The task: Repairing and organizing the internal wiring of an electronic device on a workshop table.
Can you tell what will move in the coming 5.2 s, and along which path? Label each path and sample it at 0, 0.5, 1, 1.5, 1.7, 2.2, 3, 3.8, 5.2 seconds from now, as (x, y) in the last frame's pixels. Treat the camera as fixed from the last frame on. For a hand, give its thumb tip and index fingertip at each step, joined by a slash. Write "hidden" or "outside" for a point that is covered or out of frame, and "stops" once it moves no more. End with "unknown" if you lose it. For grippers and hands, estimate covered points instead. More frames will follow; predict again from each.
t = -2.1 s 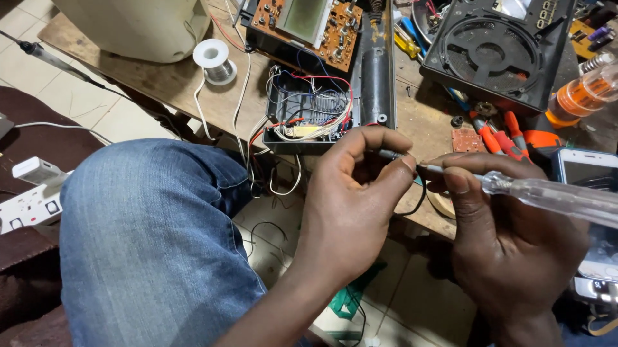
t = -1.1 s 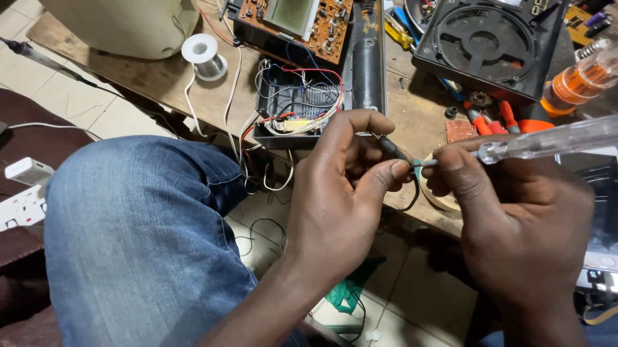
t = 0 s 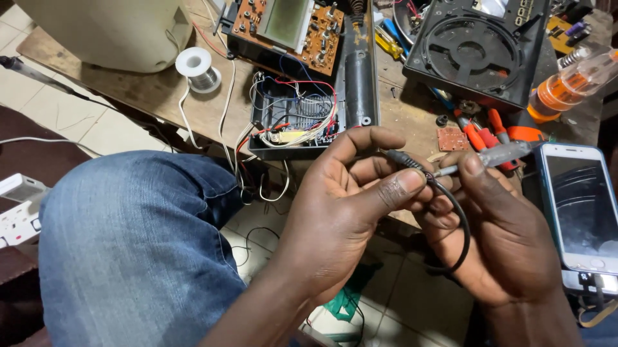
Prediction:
clear-handled tester screwdriver: (488, 158) (535, 163) (530, 173) (523, 173) (558, 171) (542, 179) (530, 187) (529, 185) (505, 163)
black cable with barrel plug: (439, 188) (425, 181) (414, 165) (422, 172) (407, 164) (416, 167) (413, 167) (412, 169) (426, 178)
left hand: (416, 177)/(402, 145) (415, 175)/(403, 115) (410, 171)/(409, 164) (419, 185)/(416, 155) (408, 169)/(405, 147) (415, 174)/(411, 158) (413, 175)/(415, 162) (409, 173)/(408, 157) (417, 189)/(424, 168)
right hand: (465, 159)/(436, 166) (472, 172)/(446, 168) (459, 169)/(458, 166) (466, 158)/(453, 165) (502, 145)/(498, 160) (478, 153)/(476, 173) (455, 156)/(459, 167) (471, 151)/(474, 166) (473, 158)/(454, 180)

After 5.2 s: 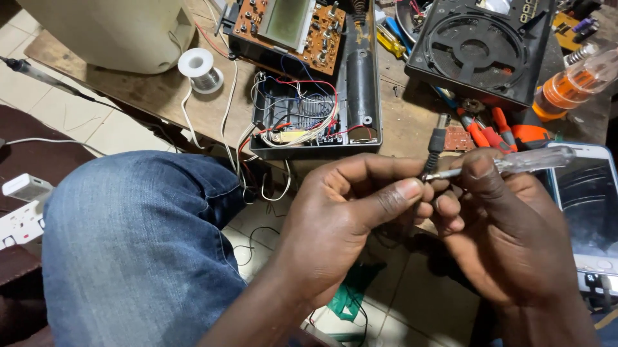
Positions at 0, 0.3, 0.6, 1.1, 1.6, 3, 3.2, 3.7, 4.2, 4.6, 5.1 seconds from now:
clear-handled tester screwdriver: (507, 164) (516, 167) (518, 170) (523, 168) (532, 156) (436, 172) (430, 175) (370, 197) (350, 217) (396, 196) (427, 182)
black cable with barrel plug: (425, 179) (410, 175) (408, 175) (415, 173) (402, 168) (375, 159) (375, 156) (313, 147) (263, 157) (339, 197) (386, 208)
left hand: (416, 190)/(423, 169) (410, 181)/(412, 167) (407, 180)/(401, 167) (414, 188)/(415, 157) (410, 179)/(394, 147) (377, 151)/(376, 147) (383, 150)/(375, 140) (308, 113)/(312, 108) (233, 64)/(247, 49) (316, 118)/(323, 92) (378, 151)/(383, 128)
right hand: (473, 159)/(455, 181) (458, 158)/(445, 172) (456, 155)/(436, 174) (472, 156)/(459, 166) (452, 160)/(436, 157) (389, 198)/(384, 193) (387, 198)/(382, 202) (331, 230)/(331, 241) (327, 246)/(333, 268) (365, 228)/(375, 242) (384, 223)/(384, 237)

